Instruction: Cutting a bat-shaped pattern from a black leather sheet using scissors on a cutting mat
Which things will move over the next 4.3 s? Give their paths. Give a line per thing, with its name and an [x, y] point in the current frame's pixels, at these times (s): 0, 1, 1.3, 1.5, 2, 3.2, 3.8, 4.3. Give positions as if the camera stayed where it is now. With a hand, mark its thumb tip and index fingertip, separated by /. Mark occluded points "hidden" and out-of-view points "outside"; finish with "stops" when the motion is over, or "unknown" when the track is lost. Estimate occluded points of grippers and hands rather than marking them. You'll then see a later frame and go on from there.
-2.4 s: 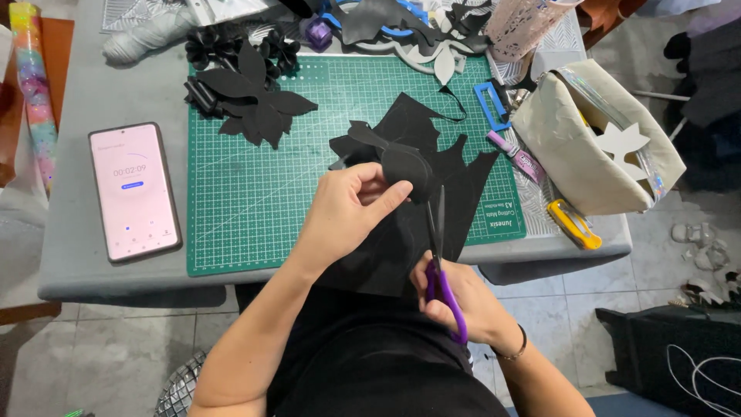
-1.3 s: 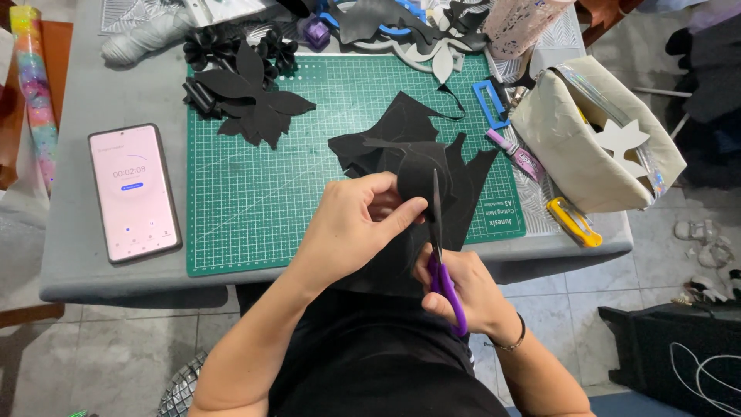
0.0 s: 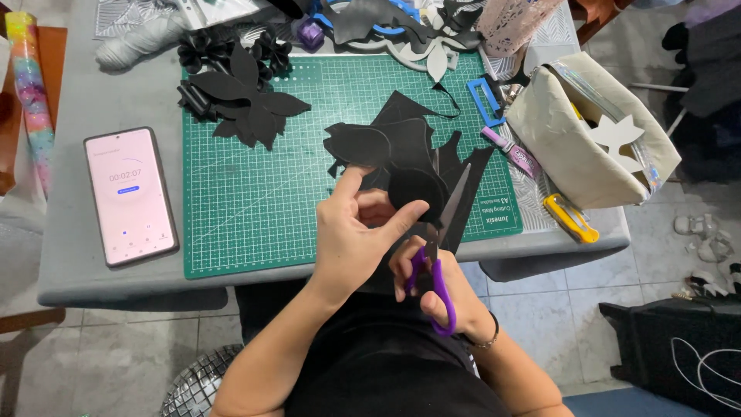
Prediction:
purple-handled scissors: [435, 255] [435, 254] [437, 258] [436, 260] [437, 256] [437, 266] stops
black two-lobed leather cutout: [397, 168] [393, 167] [391, 167] [395, 170] [397, 172] [404, 185] [408, 188] [412, 198]
left hand: [420, 208]/[385, 169] [415, 220]/[376, 165] [404, 219]/[371, 163] [408, 209]/[376, 165] [411, 217]/[375, 164] [409, 221]/[380, 161] [412, 227]/[395, 160] [411, 230]/[405, 159]
right hand: [426, 308]/[405, 280] [427, 309]/[410, 283] [426, 308]/[420, 291] [423, 307]/[418, 293] [428, 304]/[420, 287] [422, 312]/[426, 299] [427, 313]/[425, 297] [433, 318]/[431, 301]

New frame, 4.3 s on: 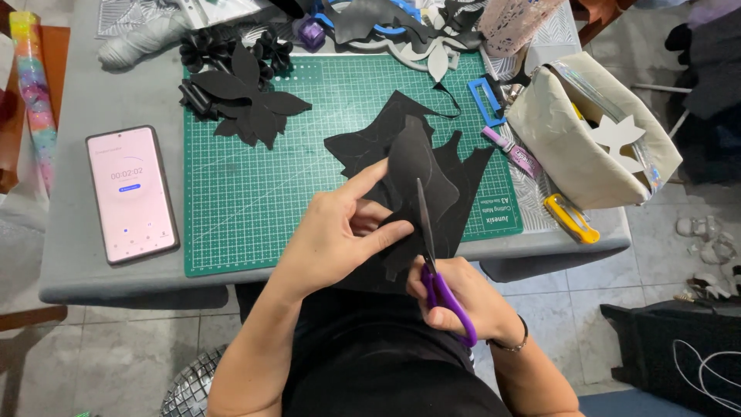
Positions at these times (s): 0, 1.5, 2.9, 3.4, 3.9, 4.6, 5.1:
black two-lobed leather cutout: [411, 197] [421, 215] [415, 212] [415, 214] [414, 215] [413, 215] [421, 220]
left hand: [410, 229]/[404, 158] [413, 240]/[423, 165] [412, 224]/[405, 201] [412, 222]/[407, 227] [409, 223]/[404, 226] [411, 222]/[407, 221] [419, 211]/[414, 222]
right hand: [430, 317]/[429, 301] [447, 313]/[454, 294] [419, 306]/[425, 301] [412, 306]/[424, 299] [410, 307]/[421, 299] [406, 304]/[424, 295] [397, 294]/[405, 288]

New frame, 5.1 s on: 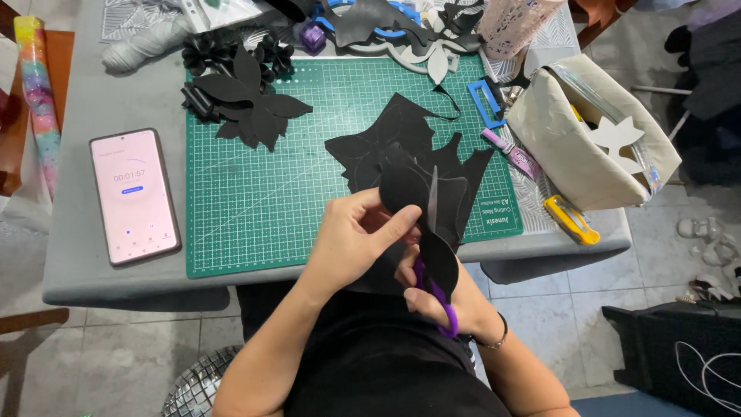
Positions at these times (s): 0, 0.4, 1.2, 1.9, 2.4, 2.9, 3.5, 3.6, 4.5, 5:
purple-handled scissors: [428, 264] [426, 255] [426, 252] [430, 253] [426, 232] [428, 243] [430, 244] [430, 245] [432, 253] [440, 242]
left hand: [420, 211]/[415, 221] [418, 218]/[409, 233] [421, 205]/[409, 224] [415, 204]/[407, 199] [408, 163]/[397, 147] [397, 196]/[398, 186] [408, 206]/[400, 150] [414, 205]/[404, 147] [404, 199]/[392, 130] [420, 187]/[392, 122]
right hand: [398, 294]/[406, 287] [401, 294]/[399, 281] [399, 293]/[399, 281] [399, 294]/[414, 294] [395, 283]/[400, 287] [399, 273]/[403, 274] [402, 286]/[409, 276] [404, 286]/[410, 276] [406, 291]/[415, 300] [406, 280]/[422, 291]

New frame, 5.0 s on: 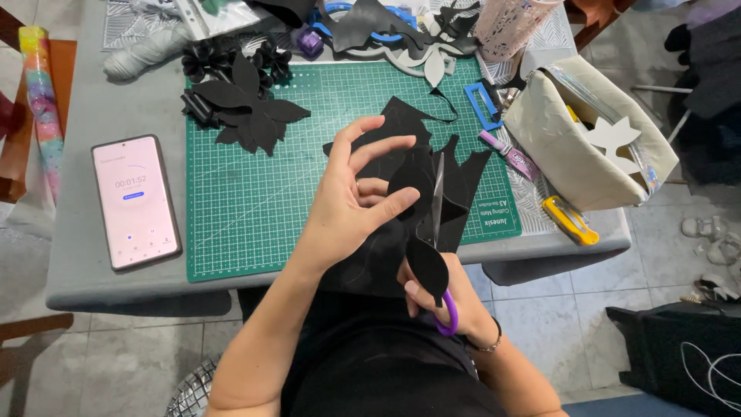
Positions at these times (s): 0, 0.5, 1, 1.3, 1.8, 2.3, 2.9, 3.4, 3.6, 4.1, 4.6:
black two-lobed leather cutout: [419, 226] [415, 226] [415, 223] [417, 226] [415, 226] [412, 228] [412, 232] [411, 233] [412, 233] [426, 240] [425, 240]
left hand: [414, 191]/[386, 127] [421, 198]/[418, 203] [411, 198]/[410, 206] [421, 209]/[419, 217] [416, 211]/[416, 220] [418, 206]/[422, 212] [421, 209]/[427, 213] [417, 210]/[423, 218] [418, 210]/[423, 219] [429, 212]/[433, 221] [426, 209]/[429, 216]
right hand: [402, 283]/[419, 294] [396, 275]/[403, 271] [403, 286]/[413, 291] [409, 284]/[415, 287] [411, 293]/[425, 295] [412, 289]/[421, 284] [415, 288]/[426, 281] [421, 287]/[436, 283] [422, 286]/[440, 284] [406, 281]/[409, 276] [404, 278]/[404, 274]

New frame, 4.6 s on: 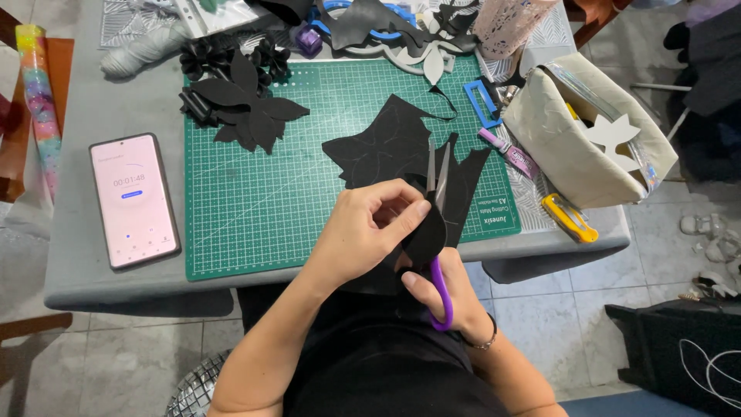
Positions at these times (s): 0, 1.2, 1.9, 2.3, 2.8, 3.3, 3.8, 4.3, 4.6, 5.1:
purple-handled scissors: [435, 250] [444, 233] [473, 166] [480, 148] [503, 157] [509, 154] [488, 97] outside [518, 77] [524, 170]
black two-lobed leather cutout: [424, 237] [393, 224] [326, 245] [311, 257] [322, 197] [376, 121] [367, 131] [347, 110] [335, 102] [332, 105]
jagged black leather offcut: hidden [425, 218] [442, 191] [447, 161] [466, 170] [475, 164] [437, 145] outside hidden hidden
left hand: [424, 206]/[428, 214] [406, 197]/[407, 201] [324, 224]/[320, 213] [299, 249]/[300, 232] [310, 195]/[301, 163] [350, 116]/[347, 94] [368, 132]/[362, 117] [355, 123]/[352, 114] [340, 131]/[328, 106] [424, 217]/[434, 195]
right hand: [403, 275]/[403, 272] [431, 274]/[449, 272] [444, 212]/[472, 198] [454, 190]/[461, 171] [485, 197]/[496, 182] [477, 190]/[494, 178] [468, 149]/[482, 136] outside [493, 151]/[511, 139] [529, 213]/[534, 189]

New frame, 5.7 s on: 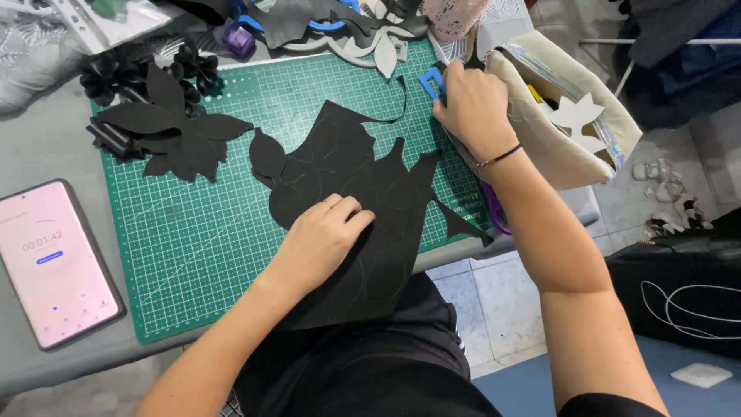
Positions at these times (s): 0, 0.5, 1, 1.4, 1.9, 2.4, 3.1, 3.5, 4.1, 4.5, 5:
blue rectangular snap clip: [435, 86] [400, 202] [390, 216] [391, 214] [387, 214] [386, 217] [387, 213] [466, 146] [456, 147] stops
triangular black leather scrap: [459, 222] [459, 222] [459, 222] [459, 222] [459, 222] [459, 222] [459, 222] [459, 222] [442, 229] outside outside
left hand: [341, 221]/[364, 218] [353, 240]/[352, 232] [351, 244]/[353, 229] [350, 243]/[352, 231] [350, 243]/[352, 231] [350, 243]/[352, 231] [350, 244]/[352, 232] [348, 241]/[350, 232] [278, 128]/[274, 123] [256, 137]/[247, 114] [267, 164]/[263, 117]
right hand: [437, 99]/[455, 84] [407, 215]/[401, 189] [405, 230]/[409, 181] [404, 224]/[413, 185] [402, 224]/[411, 179] [401, 224]/[409, 182] [400, 226]/[412, 183] [467, 162]/[489, 139] [422, 199]/[427, 199] outside [407, 201]/[404, 176]

